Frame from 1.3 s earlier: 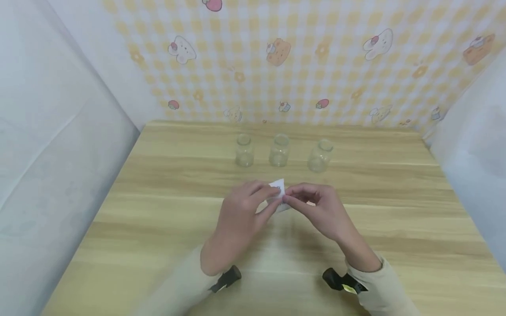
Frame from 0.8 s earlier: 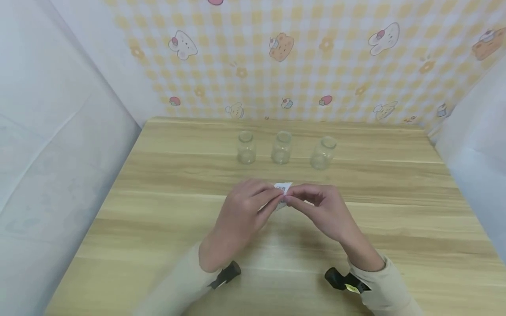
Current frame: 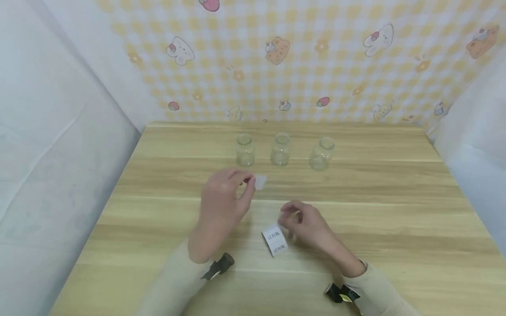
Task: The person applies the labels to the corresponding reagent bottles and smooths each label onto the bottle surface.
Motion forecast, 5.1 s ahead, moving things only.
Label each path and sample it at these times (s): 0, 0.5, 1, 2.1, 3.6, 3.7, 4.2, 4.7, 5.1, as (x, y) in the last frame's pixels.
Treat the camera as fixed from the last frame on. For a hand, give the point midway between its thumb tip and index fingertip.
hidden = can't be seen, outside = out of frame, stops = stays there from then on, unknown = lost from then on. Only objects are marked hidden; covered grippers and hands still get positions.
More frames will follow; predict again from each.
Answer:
white printed label: (259, 182) (273, 187) (276, 184) (246, 157) stops
left hand: (250, 178) (274, 198) (262, 184) (239, 160) stops
right hand: (277, 216) (276, 189) (281, 186) (251, 159) (244, 161) stops

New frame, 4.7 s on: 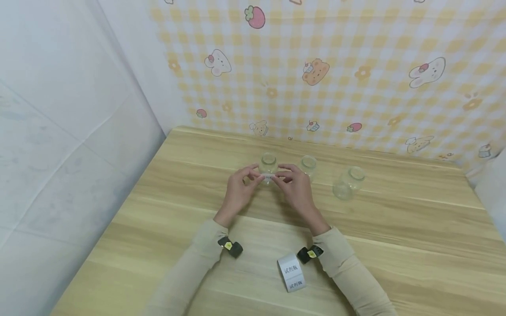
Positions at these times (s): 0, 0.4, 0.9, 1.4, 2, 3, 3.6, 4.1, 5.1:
left hand: (260, 177) (260, 177) (260, 177) (260, 177) (260, 174) (259, 174) (260, 173) (259, 174) (264, 216)
right hand: (270, 177) (271, 174) (271, 178) (272, 178) (271, 173) (273, 175) (271, 173) (272, 174) (284, 200)

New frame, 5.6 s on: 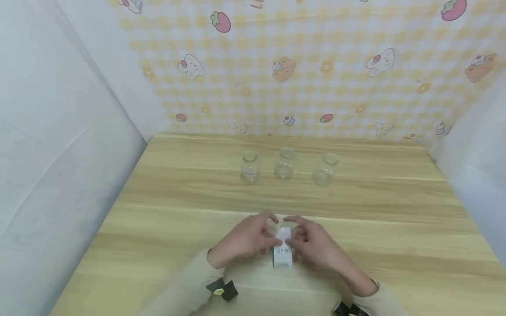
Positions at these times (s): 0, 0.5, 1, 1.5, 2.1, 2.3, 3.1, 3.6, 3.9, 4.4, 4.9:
white label backing strip: (282, 248) (292, 198) (296, 193) (299, 200) (300, 202) (300, 202) (279, 243) (284, 252) stops
white printed label: (282, 251) (291, 203) (296, 190) (298, 194) (300, 196) (300, 197) (277, 184) (297, 198) (301, 201) (301, 190) (298, 188)
white printed label: (282, 264) (290, 216) (296, 207) (296, 210) (296, 211) (296, 209) (278, 248) (285, 259) stops
left hand: (279, 234) (281, 191) (291, 198) (296, 202) (295, 203) (295, 203) (273, 186) (289, 200) (298, 207) (292, 195) (288, 186)
right hand: (283, 230) (297, 209) (298, 202) (299, 206) (299, 205) (299, 204) (284, 240) (297, 197) (299, 198) (306, 193) (305, 191)

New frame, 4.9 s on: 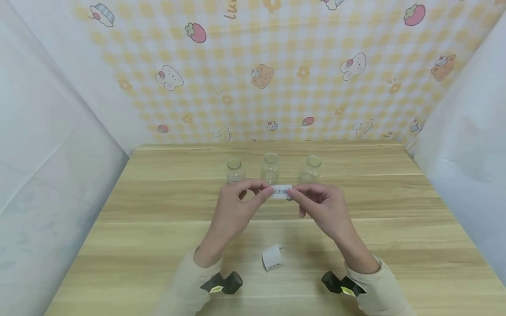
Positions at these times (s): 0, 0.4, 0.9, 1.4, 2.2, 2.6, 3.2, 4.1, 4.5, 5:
white printed label: (281, 191) (281, 182) (277, 169) (273, 175) stops
left hand: (270, 191) (270, 184) (269, 171) (265, 178) stops
right hand: (288, 194) (290, 185) (284, 169) (276, 177) (274, 178) (275, 178) (275, 178) (276, 179) (277, 179) (280, 179)

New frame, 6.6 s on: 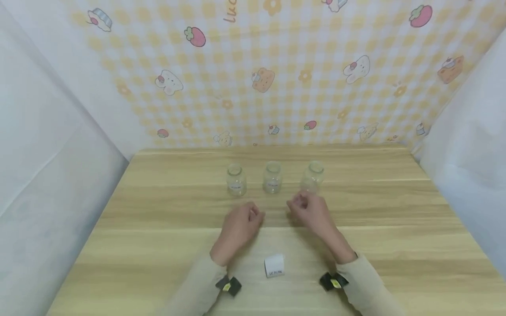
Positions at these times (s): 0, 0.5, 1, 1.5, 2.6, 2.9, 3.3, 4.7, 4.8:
white label backing strip: (274, 266) (279, 245) (285, 212) (294, 206) (301, 215) (301, 215) (274, 228) (267, 272) (267, 272)
white printed label: (275, 272) (279, 252) (285, 224) hidden (299, 215) (299, 214) (261, 192) (299, 195) (302, 191)
left hand: (259, 216) (278, 235) (278, 197) (295, 222) (297, 223) (294, 221) (254, 191) (291, 195) (293, 192)
right hand: (287, 206) (282, 248) (295, 224) (299, 219) (302, 221) (299, 220) (284, 232) (307, 194) (309, 190)

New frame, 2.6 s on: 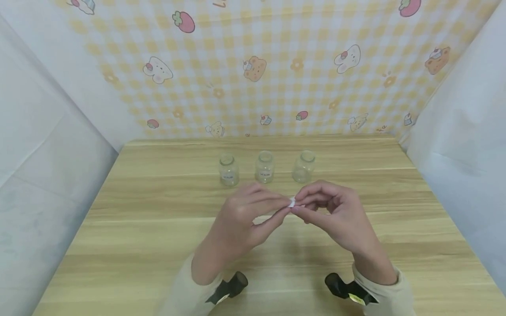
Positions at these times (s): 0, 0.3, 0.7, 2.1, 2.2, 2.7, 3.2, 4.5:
white label backing strip: (293, 203) (293, 203) (266, 217) (259, 259) stops
white printed label: (291, 203) (290, 202) (253, 181) (291, 184) (294, 181) (310, 165) (306, 177) (303, 176)
left hand: (289, 210) (286, 209) (246, 180) (283, 184) (285, 181) (303, 166) (299, 178) (296, 177)
right hand: (293, 209) (291, 208) (276, 220) (298, 183) (301, 179) (314, 165) (310, 179) (306, 177)

